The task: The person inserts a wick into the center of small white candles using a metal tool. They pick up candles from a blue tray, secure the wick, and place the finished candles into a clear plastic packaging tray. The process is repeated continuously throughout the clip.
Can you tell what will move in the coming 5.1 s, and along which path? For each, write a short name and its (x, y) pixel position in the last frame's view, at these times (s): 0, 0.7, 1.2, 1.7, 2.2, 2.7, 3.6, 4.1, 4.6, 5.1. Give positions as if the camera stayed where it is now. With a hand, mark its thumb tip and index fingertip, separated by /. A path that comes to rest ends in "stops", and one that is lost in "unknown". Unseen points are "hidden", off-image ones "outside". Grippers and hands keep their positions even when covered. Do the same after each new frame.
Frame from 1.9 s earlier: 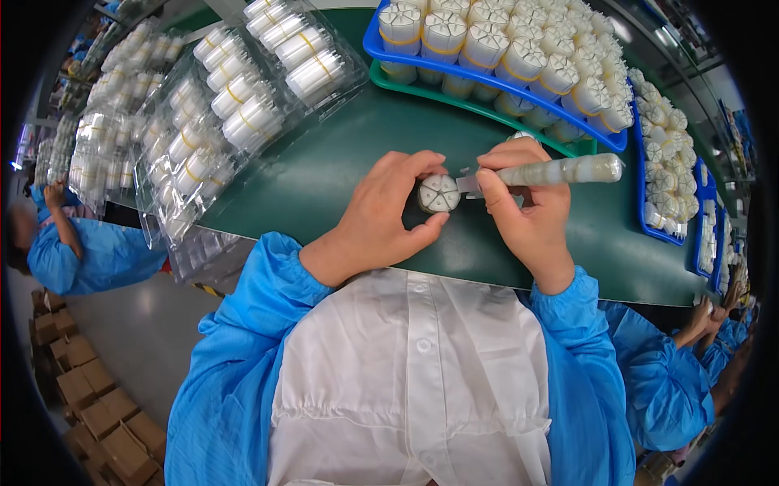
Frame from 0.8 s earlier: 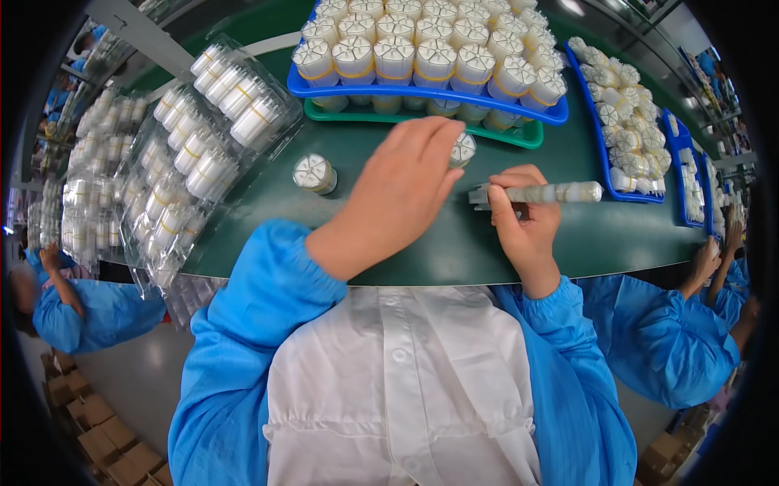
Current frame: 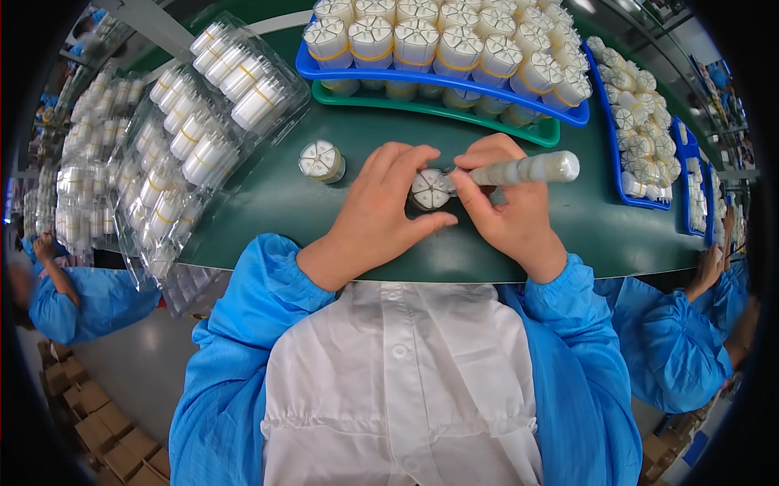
metal tool with taped handle: (514, 171) (519, 157) (513, 154) (511, 159) (509, 161) (506, 166) (494, 178) (489, 184) (476, 182) (471, 185)
white banded candle bundle: (321, 162) (321, 162) (321, 162) (321, 162) (321, 162) (321, 162) (117, 142) hidden hidden hidden
white banded candle bundle: (430, 190) (429, 183) (430, 182) (431, 182) (435, 184) (297, 228) (91, 145) hidden hidden hidden
white banded candle bundle: (329, 43) (329, 43) (329, 43) (329, 43) (329, 43) (329, 43) (329, 43) (329, 43) (333, 30) (338, 18)
left hand: (430, 207)/(434, 149) (423, 201)/(429, 143) (422, 199)/(427, 140) (419, 196)/(427, 138) (440, 205)/(442, 149) (329, 236)/(299, 186) (128, 138)/(108, 130) (126, 138)/(125, 138) (381, 62)/(359, 10) (383, 62)/(390, 11)
right hand: (453, 178)/(460, 163) (461, 167)/(467, 157) (458, 167)/(463, 155) (456, 169)/(463, 155) (455, 166)/(462, 155) (455, 175)/(461, 165) (449, 185)/(456, 175) (444, 193)/(450, 180) (435, 189)/(447, 181) (431, 189)/(444, 181)

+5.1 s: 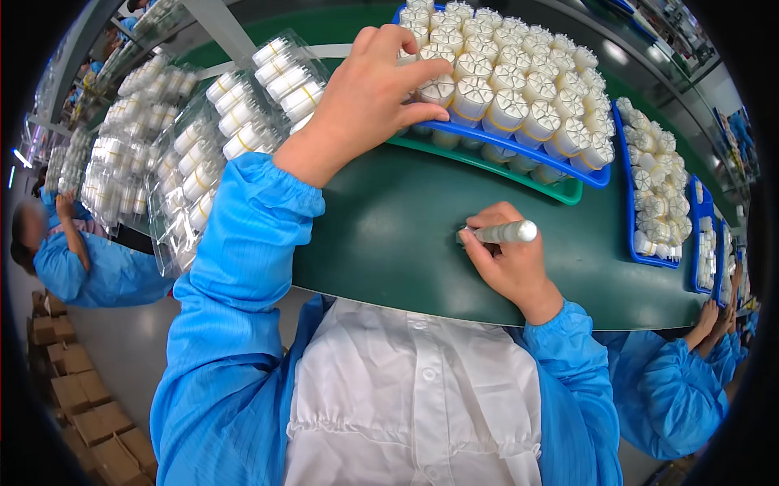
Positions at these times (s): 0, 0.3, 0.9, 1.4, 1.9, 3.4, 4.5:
metal tool with taped handle: (499, 233) (505, 234) (526, 229) (510, 241) (515, 238) (526, 229) (548, 220)
white banded candle bundle: (435, 94) (431, 90) (427, 228) (434, 241) (437, 242) (442, 245) (367, 193)
white banded candle bundle: (405, 63) (392, 108) (440, 184) (440, 184) (440, 184) (440, 184) (462, 231)
left hand: (438, 111)/(451, 66) (441, 126)/(435, 61) (442, 250)/(434, 207) (445, 257)/(439, 218) (441, 260)/(446, 218) (448, 272)/(451, 216) (465, 250)/(476, 187)
right hand: (463, 233)/(475, 227) (468, 234)/(479, 227) (466, 230)/(475, 216) (453, 237)/(465, 227) (460, 234)/(468, 225) (470, 233)/(475, 222) (495, 214)/(502, 208)

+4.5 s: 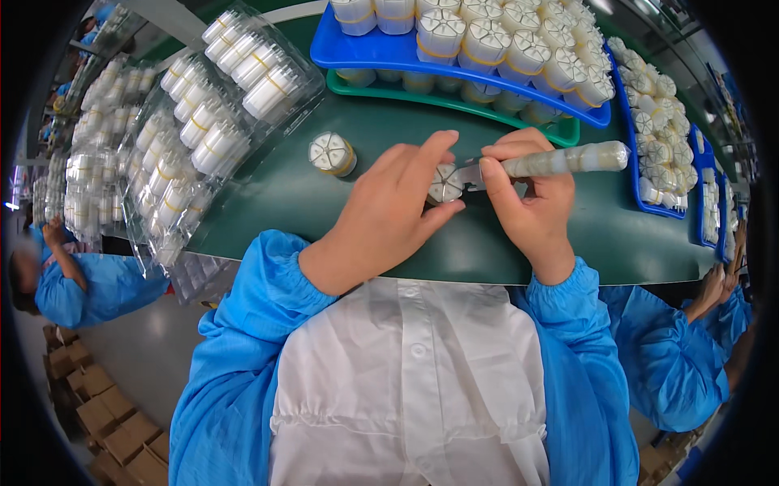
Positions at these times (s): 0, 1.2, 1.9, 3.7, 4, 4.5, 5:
metal tool with taped handle: (543, 164) (552, 168) (543, 164) (528, 176) (522, 179) stops
white banded candle bundle: (332, 154) (332, 154) (332, 154) (178, 125) (116, 127) (126, 117) hidden
white banded candle bundle: (444, 183) (443, 181) (449, 184) (200, 159) (119, 149) hidden hidden
left hand: (452, 204)/(455, 132) (441, 201)/(449, 149) (447, 209)/(457, 150) (184, 126)/(172, 101) (118, 122)/(110, 111) (119, 149)/(127, 98) (116, 143)/(119, 110)
right hand: (481, 161)/(488, 154) (482, 166)/(489, 158) (481, 167)/(488, 157) (480, 178)/(484, 169) (474, 179)/(478, 170) (475, 175)/(478, 168) (470, 180)/(475, 170)

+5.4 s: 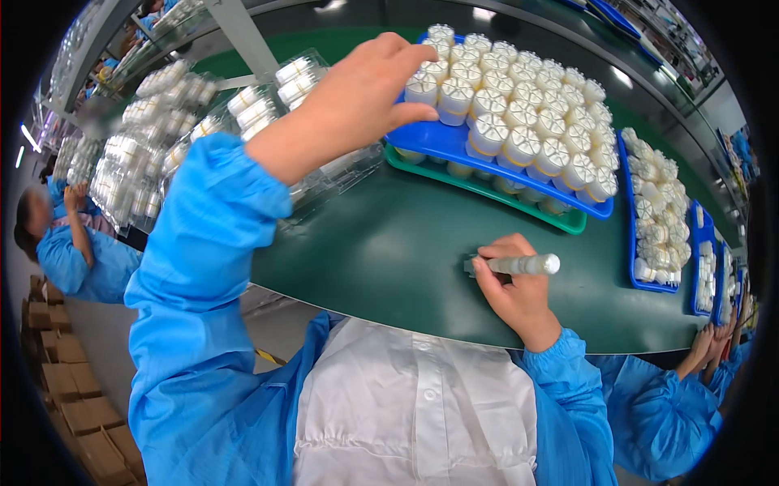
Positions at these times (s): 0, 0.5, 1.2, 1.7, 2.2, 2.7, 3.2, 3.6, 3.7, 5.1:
metal tool with taped handle: (514, 265) (508, 279) (538, 250) (530, 267) (543, 254) (538, 270) (529, 274) (525, 271) (529, 268) (566, 252)
white banded candle bundle: (454, 101) (458, 102) (423, 236) (448, 268) (449, 270) (447, 267) (448, 269) (450, 271) (449, 272) (381, 225)
white banded candle bundle: (421, 92) (431, 89) (449, 209) (449, 209) (449, 209) (449, 209) (449, 209) (449, 209) (449, 209) (481, 247)
left hand: (423, 107)/(431, 58) (451, 112)/(462, 75) (441, 256)/(430, 206) (457, 290)/(455, 248) (454, 291)/(463, 248) (449, 286)/(453, 243) (447, 283)/(454, 245) (447, 282)/(456, 242) (447, 283)/(455, 241) (470, 262)/(487, 216)
right hand: (473, 262)/(483, 256) (469, 270)/(479, 265) (488, 248)/(496, 243) (473, 263)/(483, 254) (485, 255)/(492, 246) (478, 262)/(488, 255) (476, 263)/(484, 256) (474, 264)/(480, 256) (476, 264)/(483, 255) (516, 242)/(522, 236)

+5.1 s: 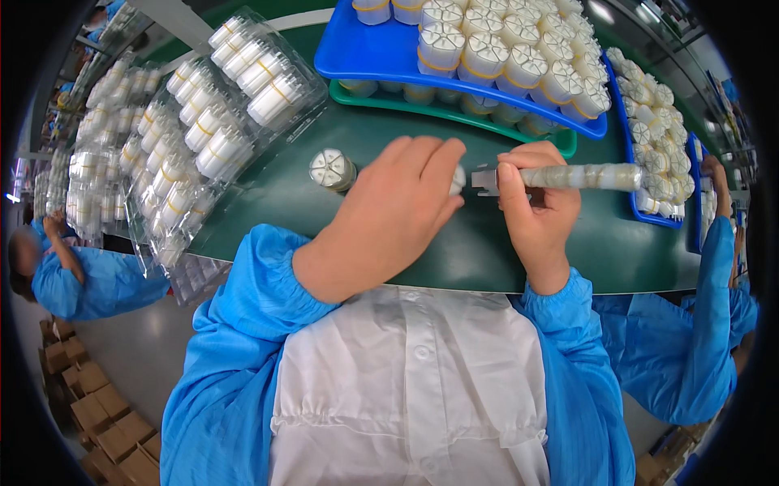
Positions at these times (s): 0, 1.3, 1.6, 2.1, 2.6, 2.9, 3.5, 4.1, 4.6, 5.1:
metal tool with taped handle: (557, 177) (548, 190) (535, 190) (537, 189) (542, 186) (544, 188) (534, 188) (524, 197) (522, 198) (519, 206)
white banded candle bundle: (332, 170) (332, 170) (332, 170) (332, 170) (332, 170) (332, 170) (338, 164) (111, 173) (137, 159) hidden
white banded candle bundle: (453, 179) (445, 198) (446, 199) (445, 201) (448, 205) (440, 212) (215, 191) (108, 190) hidden hidden
left hand: (444, 198)/(454, 141) (445, 217)/(451, 166) (443, 217)/(452, 167) (444, 220)/(453, 165) (448, 231)/(458, 169) (444, 238)/(448, 179) (349, 182)/(325, 132) (120, 165)/(104, 166) (140, 158)/(136, 149) (83, 177)/(99, 163)
right hand: (495, 169)/(501, 162) (481, 184)/(489, 178) (474, 186)/(480, 178) (474, 186)/(480, 178) (478, 185)/(484, 177) (482, 184)/(487, 177) (485, 183)/(489, 178) (481, 191)/(482, 185) (479, 192)/(481, 185) (468, 200)/(474, 190)

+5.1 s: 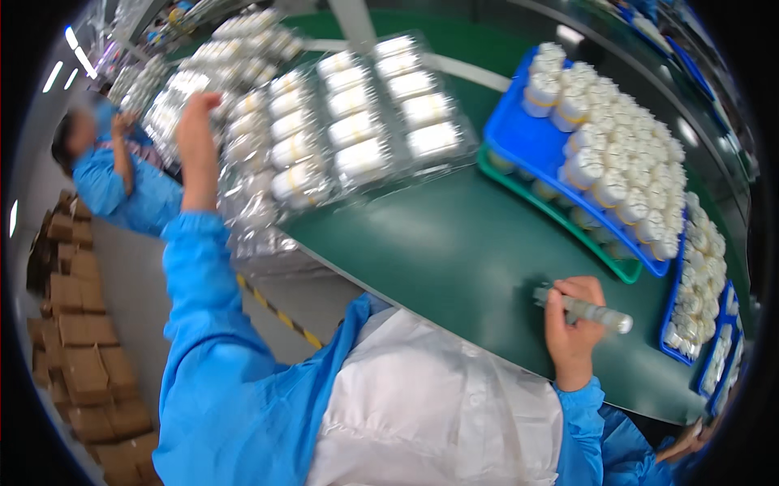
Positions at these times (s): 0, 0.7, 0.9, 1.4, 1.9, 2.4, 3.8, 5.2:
metal tool with taped handle: (584, 310) (580, 304) (619, 300) (600, 294) (601, 291) (604, 288) (606, 290) (628, 294)
white banded candle bundle: (582, 169) (570, 163) (544, 262) (533, 276) (534, 277) (536, 275) (541, 281) (453, 205)
white banded candle bundle: (607, 190) (607, 190) (607, 190) (607, 190) (607, 190) (607, 190) (607, 190) (542, 268)
left hand: (201, 98)/(221, 95) (574, 191)/(579, 145) (542, 280)/(558, 238) (529, 297)/(542, 258) (528, 293)/(550, 258) (528, 295)/(550, 256) (532, 301)/(564, 258) (542, 278)/(559, 241)
right hand: (549, 291)/(557, 286) (551, 285)/(560, 283) (578, 279)/(585, 274) (554, 276)/(564, 273) (559, 273)/(567, 270) (561, 274)/(569, 268) (562, 275)/(571, 269) (587, 273)/(594, 271)

